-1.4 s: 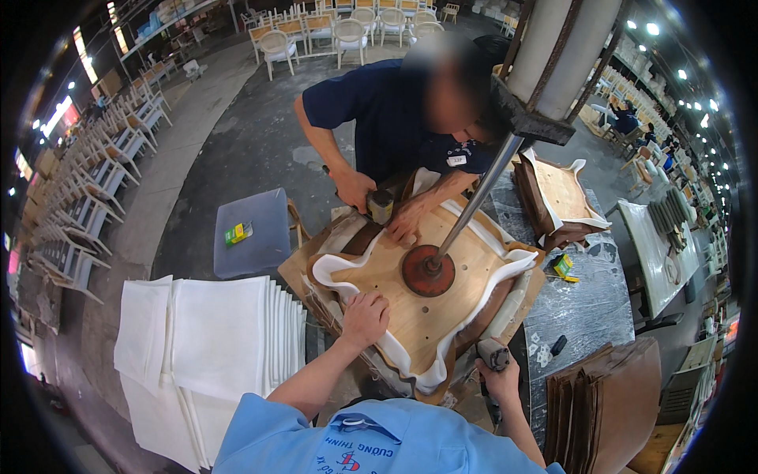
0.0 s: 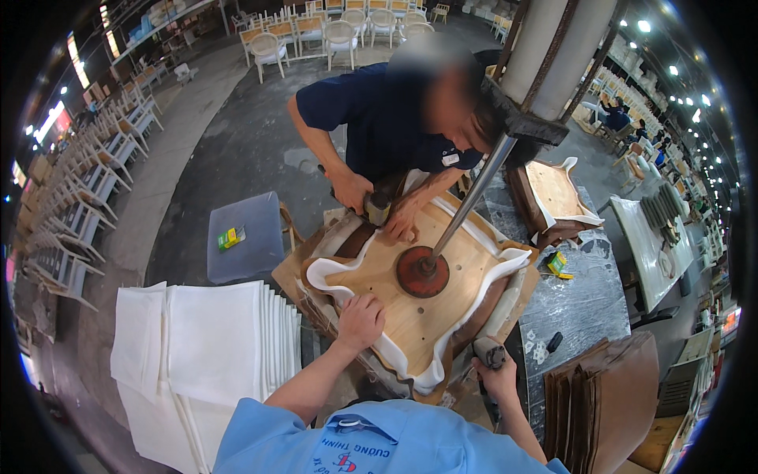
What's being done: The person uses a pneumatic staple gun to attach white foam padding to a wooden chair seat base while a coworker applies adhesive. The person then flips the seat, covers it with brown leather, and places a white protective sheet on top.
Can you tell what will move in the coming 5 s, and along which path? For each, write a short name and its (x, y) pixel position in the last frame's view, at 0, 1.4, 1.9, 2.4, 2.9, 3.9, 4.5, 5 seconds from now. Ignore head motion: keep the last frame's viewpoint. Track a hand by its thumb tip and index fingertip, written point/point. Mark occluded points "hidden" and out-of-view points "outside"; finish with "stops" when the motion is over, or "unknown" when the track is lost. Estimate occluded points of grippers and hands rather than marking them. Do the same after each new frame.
left hand: (385, 312)/(383, 306) (391, 329)/(390, 327) stops

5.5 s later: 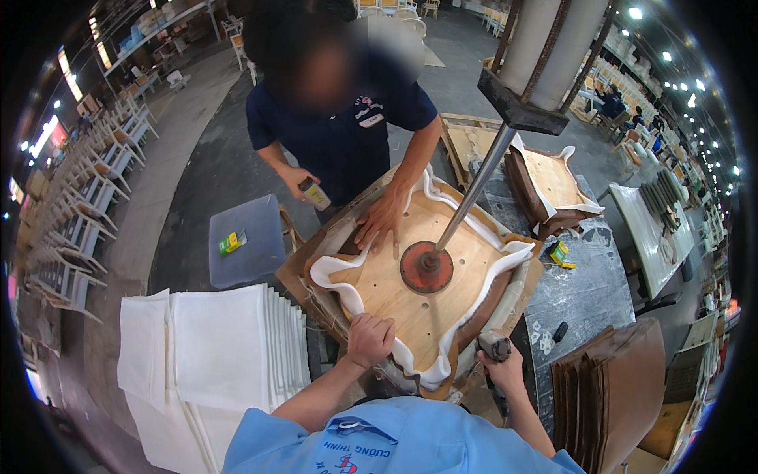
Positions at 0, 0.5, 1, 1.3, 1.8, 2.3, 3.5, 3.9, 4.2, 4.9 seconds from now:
left hand: (394, 326)/(394, 323) (394, 326)/(394, 323) (394, 325)/(393, 323) (394, 326)/(394, 322) (353, 247)/(353, 234) (349, 248)/(361, 230) (358, 261)/(360, 254) (351, 242)/(359, 230) (349, 248)/(355, 241) (378, 350)/(381, 340)

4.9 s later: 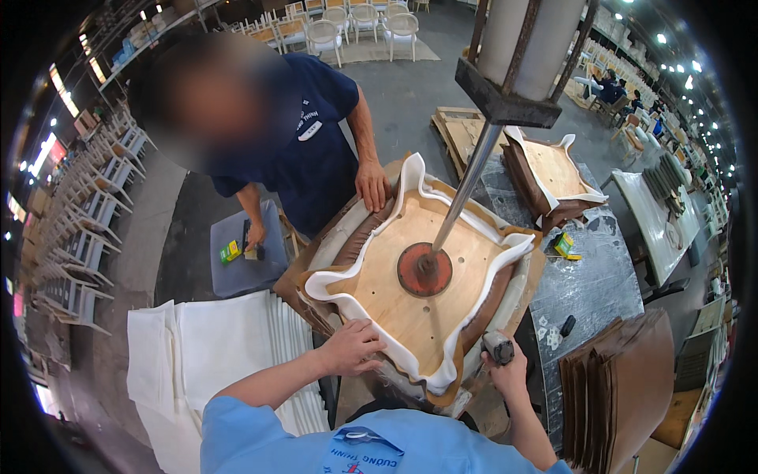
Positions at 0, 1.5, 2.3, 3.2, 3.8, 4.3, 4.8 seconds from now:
grey pneumatic staple gun: (497, 348) (500, 319) (535, 365) (514, 352) (517, 348) (519, 341) (515, 318)
left hand: (379, 355)/(381, 345) (359, 315)/(357, 294) (372, 318)/(370, 304) (483, 335)/(477, 333) (484, 339)/(476, 334) (488, 329)/(483, 328) (488, 323)/(486, 324)
right hand: (485, 356)/(499, 333) (490, 327)/(493, 322) (521, 371)/(522, 362) (503, 360)/(511, 337) (504, 356)/(515, 332) (509, 352)/(513, 332) (506, 330)/(509, 331)

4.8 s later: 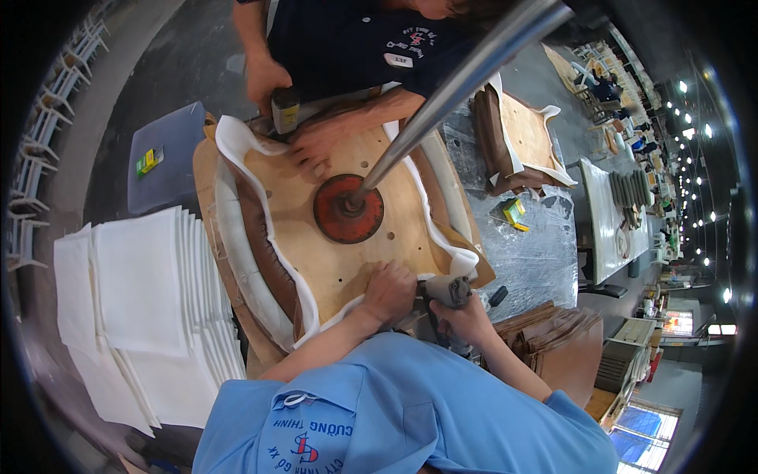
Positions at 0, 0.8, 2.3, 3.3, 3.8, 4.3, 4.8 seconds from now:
grey pneumatic staple gun: (445, 292) (442, 284) (455, 292) (404, 306) (430, 314) (457, 280) (450, 269)
left hand: (412, 286)/(410, 286) (415, 288)/(413, 287) (376, 309)/(370, 306) (378, 312)/(375, 308) (387, 299)/(381, 290) (422, 277)/(419, 265) (422, 275)/(420, 264)
right hand: (432, 303)/(436, 303) (428, 296)/(434, 295) (434, 304)/(443, 293) (390, 320)/(399, 311) (412, 323)/(420, 311) (445, 294)/(448, 289) (439, 284)/(445, 280)

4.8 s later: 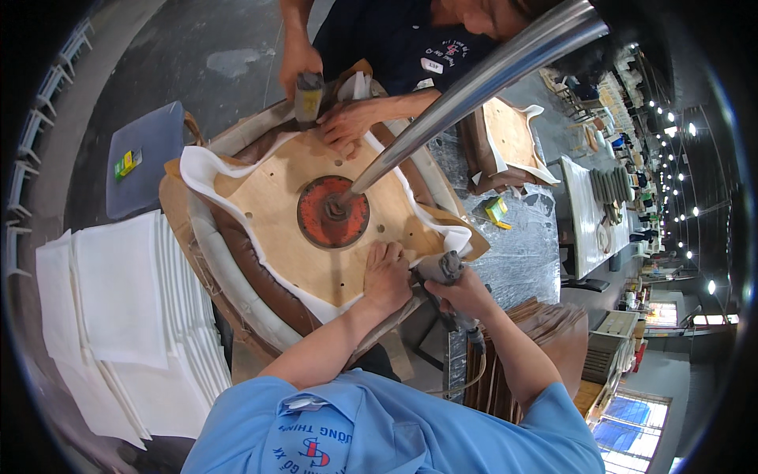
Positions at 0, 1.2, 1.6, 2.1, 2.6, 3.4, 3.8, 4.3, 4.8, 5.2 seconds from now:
grey pneumatic staple gun: (437, 269) (433, 263) (426, 269) (424, 274) (420, 276) (415, 276) (409, 279) (407, 288) (410, 289) (402, 291)
left hand: (408, 276)/(405, 265) (403, 278)/(399, 267) (402, 277)/(398, 267) (400, 280)/(394, 270) (394, 281)/(388, 268) (386, 283)/(382, 271) (384, 286)/(381, 274) (380, 285)/(378, 272) (374, 295)/(361, 267) (374, 295)/(362, 268)
right hand: (426, 285)/(432, 281) (422, 277)/(429, 275) (419, 286)/(425, 278) (415, 289)/(422, 285) (413, 292)/(419, 288) (407, 291)/(416, 291) (401, 295)/(410, 294) (399, 304)/(405, 298) (397, 301)/(406, 298) (391, 304)/(401, 306)

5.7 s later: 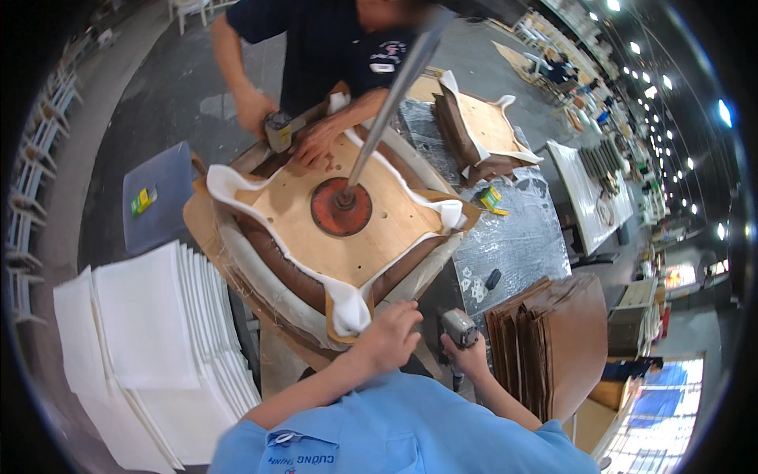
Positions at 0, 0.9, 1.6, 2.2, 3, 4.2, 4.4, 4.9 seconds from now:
grey pneumatic staple gun: (457, 329) (483, 271) (485, 256) stops
left hand: (413, 333)/(414, 311) (385, 325)/(381, 291) (394, 324)/(383, 292) (396, 299)/(385, 284) (407, 303)/(394, 289) stops
right hand: (443, 336)/(452, 316) (474, 255)/(474, 258) (489, 249)/(495, 248) (475, 218)/(478, 203) (402, 263)/(400, 256) stops

